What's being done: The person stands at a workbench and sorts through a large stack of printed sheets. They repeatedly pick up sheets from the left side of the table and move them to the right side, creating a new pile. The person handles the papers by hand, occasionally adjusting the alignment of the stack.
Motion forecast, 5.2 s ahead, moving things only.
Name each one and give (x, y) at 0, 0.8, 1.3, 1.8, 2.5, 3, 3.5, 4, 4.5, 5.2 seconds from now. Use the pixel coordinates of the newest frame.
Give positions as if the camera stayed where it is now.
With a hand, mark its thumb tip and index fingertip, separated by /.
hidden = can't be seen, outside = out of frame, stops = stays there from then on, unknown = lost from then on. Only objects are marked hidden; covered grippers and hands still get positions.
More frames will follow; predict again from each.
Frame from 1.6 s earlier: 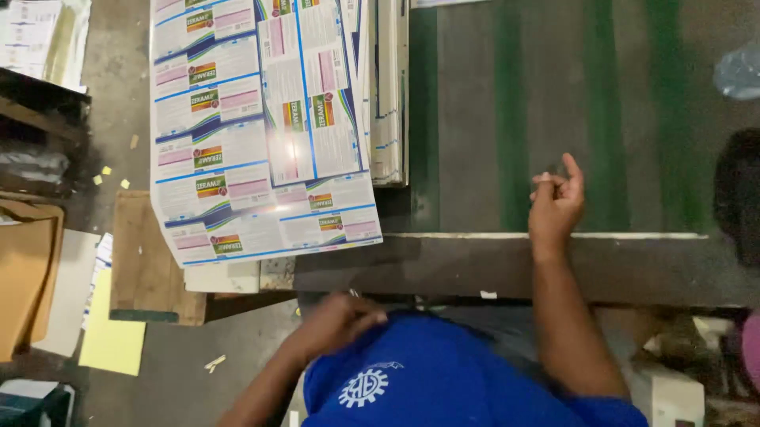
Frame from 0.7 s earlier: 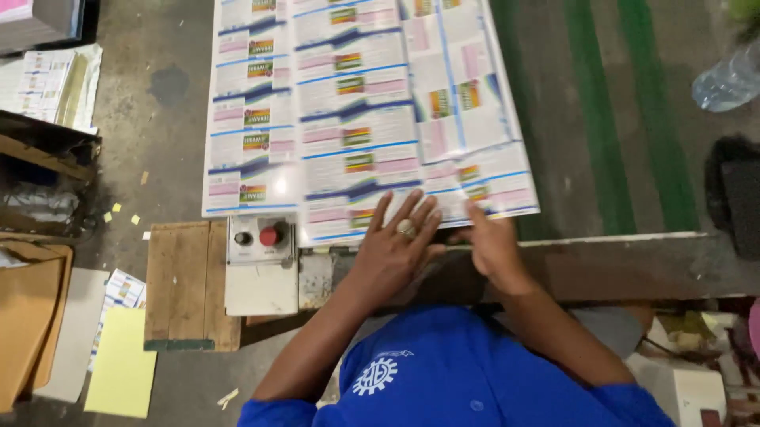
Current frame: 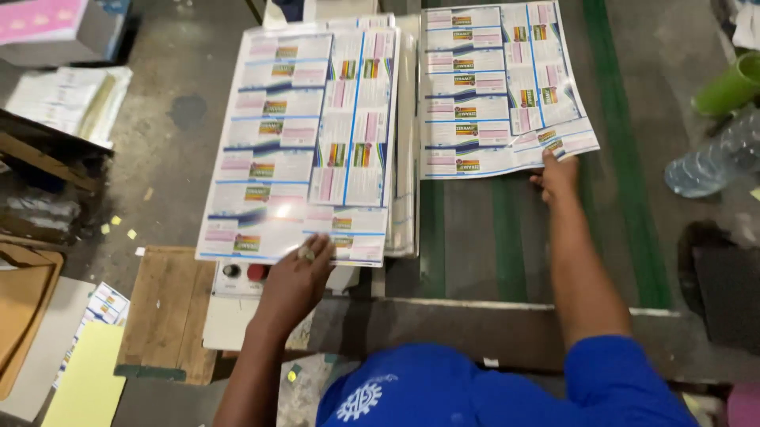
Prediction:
printed label sheet: (505, 89) (496, 17) (496, 17) hidden hidden hidden hidden hidden hidden hidden
printed label sheet: (303, 142) (347, 144) (468, 162) (517, 137) (500, 31) (500, 31) hidden hidden hidden hidden
printed label sheet: hidden (250, 160) (250, 160) (300, 154) (308, 104) (485, 178) (526, 170) (533, 109) (533, 109) hidden
printed label sheet: hidden hidden hidden hidden hidden (299, 142) (313, 150) (309, 161) (431, 183) (533, 197)
printed label sheet: hidden hidden hidden hidden hidden hidden hidden (372, 221) (372, 221) (325, 160)
left hand: (327, 270)/(328, 245) (398, 245)/(404, 222) (364, 272)/(348, 231) (312, 267)/(322, 242) (317, 216)/(324, 202) (391, 270)/(386, 238) (328, 259)/(333, 243) (298, 246)/(299, 238) (435, 311)/(434, 279) (344, 256)/(347, 239)
right hand: (544, 150)/(545, 146) (452, 242)/(442, 224) (552, 266)/(554, 258) (580, 230)/(581, 222) (496, 198)/(492, 185) (556, 266)/(557, 256) (575, 243)/(575, 237) (549, 224)/(549, 213) (512, 273)/(509, 263) (595, 287)/(594, 280)

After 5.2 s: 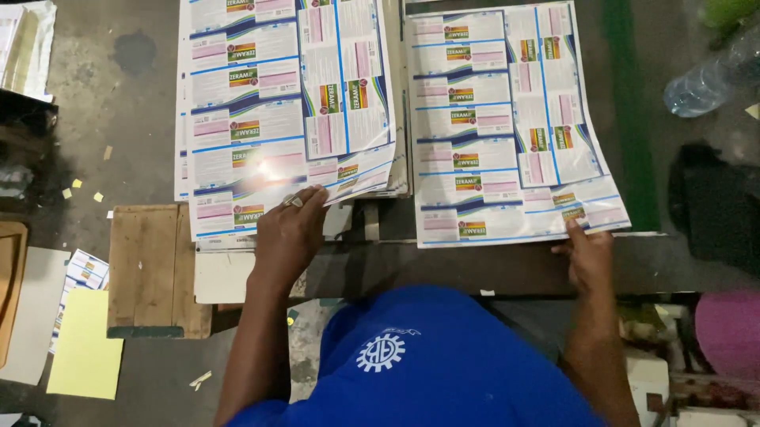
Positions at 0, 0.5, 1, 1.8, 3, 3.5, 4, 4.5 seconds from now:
printed label sheet: (508, 125) (500, 69) (500, 69) (500, 69) hidden hidden hidden hidden
printed label sheet: (289, 107) (304, 120) (408, 139) (513, 152) (539, 71) (539, 71) hidden hidden
printed label sheet: hidden (183, 125) (183, 125) (278, 97) (419, 149) (526, 146) (508, 148) (502, 97)
printed label sheet: hidden hidden hidden hidden (238, 101) (238, 101) (300, 115) (309, 113)
left hand: (322, 208)/(323, 191) (355, 228)/(356, 209) (415, 235)/(406, 202) (310, 185)/(313, 174) (402, 232)/(398, 201) (340, 207)/(321, 172) (350, 203)/(350, 189) (377, 221)/(377, 208)
right hand: (571, 219)/(570, 213) (532, 203)/(537, 190) (518, 230)/(514, 224) (586, 266)/(586, 259) (529, 227)/(529, 214) (604, 257)/(607, 247) (583, 253)/(582, 243) (565, 232)/(573, 221)

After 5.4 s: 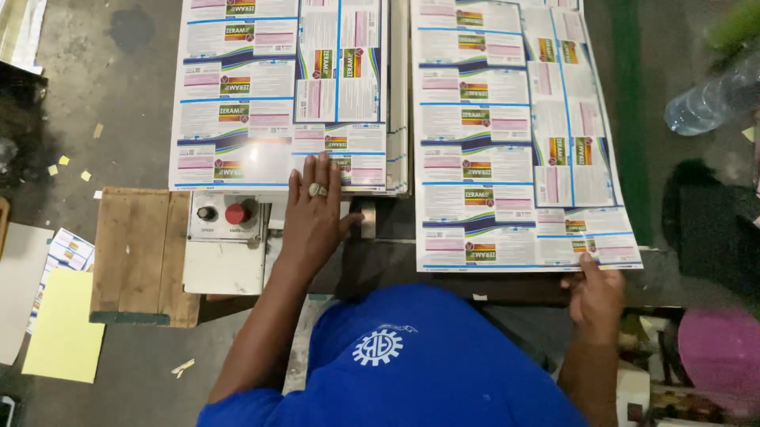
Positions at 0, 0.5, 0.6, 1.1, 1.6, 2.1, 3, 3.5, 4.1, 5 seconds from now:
printed label sheet: (517, 136) (530, 153) (523, 154) (512, 113) outside outside outside hidden hidden hidden
printed label sheet: (279, 71) (289, 81) (300, 87) (299, 90) (334, 135) (466, 132) (517, 128) outside stops
printed label sheet: hidden hidden hidden hidden (66, 109) (66, 109) (308, 33) (248, 66) (446, 133) (507, 143)
printed label sheet: hidden hidden hidden hidden hidden hidden hidden (165, 81) (165, 81) (290, 81)
left hand: (359, 210)/(333, 163) (336, 168)/(334, 153) (346, 179)/(345, 164) (346, 185)/(347, 171) (455, 234)/(453, 217) (346, 191)/(323, 151) (341, 171)/(344, 155) (390, 218)/(393, 203) (339, 189)/(318, 152) (340, 179)/(339, 167)
right hand: (584, 254)/(583, 248) (584, 269)/(582, 264) (578, 268)/(577, 263) (575, 230)/(578, 223) (476, 239)/(473, 212) (562, 238)/(564, 224) (567, 257)/(565, 251) (512, 233)/(512, 217) (543, 243)/(544, 236) (568, 260)/(566, 256)

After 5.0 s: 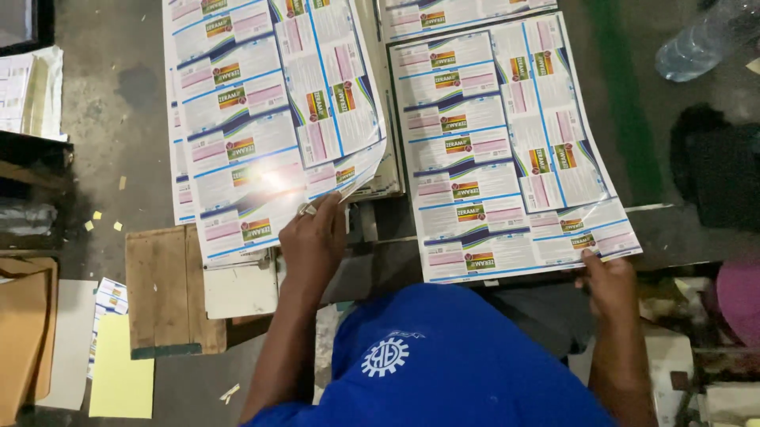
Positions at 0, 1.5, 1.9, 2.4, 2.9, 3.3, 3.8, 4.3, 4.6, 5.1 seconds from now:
printed label sheet: (499, 148) (455, 9) (455, 9) hidden hidden hidden hidden hidden hidden hidden
printed label sheet: (279, 125) (507, 146) (509, 149) (488, 125) (499, 74) (499, 74) (499, 74) hidden hidden hidden
printed label sheet: hidden (261, 98) (273, 112) (268, 128) (322, 134) (406, 140) (498, 139) (495, 149) (489, 116) (494, 69)
printed label sheet: hidden hidden hidden hidden (182, 119) (182, 119) (182, 119) (276, 117) (286, 123) (321, 139)
left hand: (340, 206)/(338, 196) (339, 213)/(312, 178) (311, 192)/(313, 174) (341, 204)/(340, 191) (422, 232)/(423, 213) (401, 223)/(389, 186) (337, 211)/(317, 178) (347, 202)/(347, 186) (357, 206)/(358, 190) (437, 232)/(436, 215)
right hand: (583, 252)/(581, 247) (584, 246)/(584, 239) (580, 262)/(578, 258) (552, 223)/(549, 215) (494, 233)/(490, 213) (517, 228)/(512, 219) (580, 246)/(581, 240) (575, 252)/(575, 244) (558, 213)/(557, 208) (484, 233)/(476, 217)

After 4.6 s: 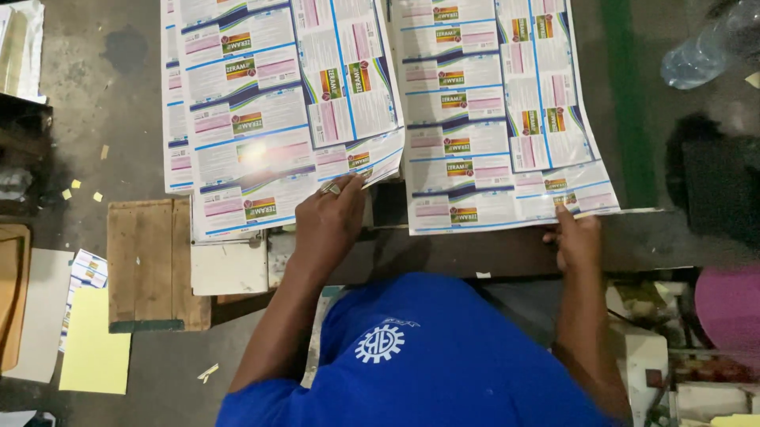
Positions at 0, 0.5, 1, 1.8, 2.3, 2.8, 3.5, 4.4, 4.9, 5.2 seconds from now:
printed label sheet: (499, 107) (516, 57) (516, 57) (516, 57) hidden hidden hidden hidden hidden hidden
printed label sheet: (291, 107) (327, 125) (437, 133) (516, 143) (500, 93) (514, 57) (514, 57) hidden hidden hidden
printed label sheet: hidden (182, 102) (182, 102) (279, 94) (284, 96) (346, 128) (507, 136) (496, 98) (522, 53) (522, 53)
printed label sheet: hidden hidden hidden hidden hidden (188, 97) (188, 97) (277, 103) (345, 125) (405, 134)
left hand: (359, 194)/(360, 178) (439, 224)/(439, 207) (361, 190)/(342, 158) (334, 179)/(334, 165) (350, 191)/(348, 178) (460, 238)/(458, 217) (338, 194)/(318, 158) (347, 192)/(346, 177) (458, 239)/(456, 219) (404, 212)/(397, 189)
right hand: (559, 208)/(559, 202) (485, 226)/(477, 209) (552, 219)/(548, 211) (593, 250)/(590, 243) (573, 193)/(570, 190) (477, 221)/(470, 204) (591, 238)/(589, 233) (567, 196)/(566, 191) (484, 229)/(476, 209) (521, 215)/(516, 205)

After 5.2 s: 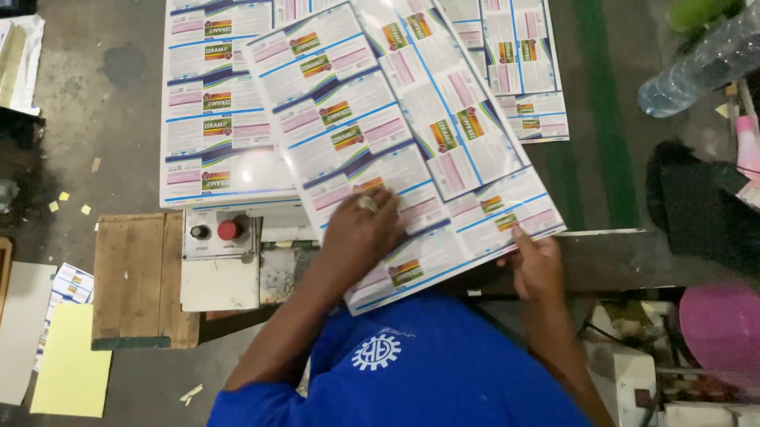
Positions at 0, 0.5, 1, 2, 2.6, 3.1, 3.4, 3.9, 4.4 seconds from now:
printed label sheet: (404, 148) (494, 153) (498, 156) (493, 72) hidden hidden hidden hidden hidden
printed label sheet: (220, 101) (220, 101) (282, 102) (345, 145) (508, 138) (503, 156) (487, 127) (492, 73) (492, 73)
printed label sheet: hidden hidden hidden (190, 113) (190, 113) (275, 102) (284, 113) (317, 124) (398, 141)
left hand: (402, 224)/(395, 201) (340, 204)/(326, 178) (341, 192)/(338, 184) (451, 259)/(449, 234) (348, 210)/(323, 174) (330, 180)/(329, 168) (348, 198)/(348, 188) (416, 234)/(415, 219) (233, 227)/(218, 212)
right hand: (513, 230)/(508, 221) (580, 252)/(577, 246) (579, 258)/(575, 253) (471, 237)/(463, 226) (585, 252)/(584, 244) (583, 265)/(579, 260) (561, 223)/(559, 218) (484, 237)/(479, 218) (521, 226)/(522, 210)

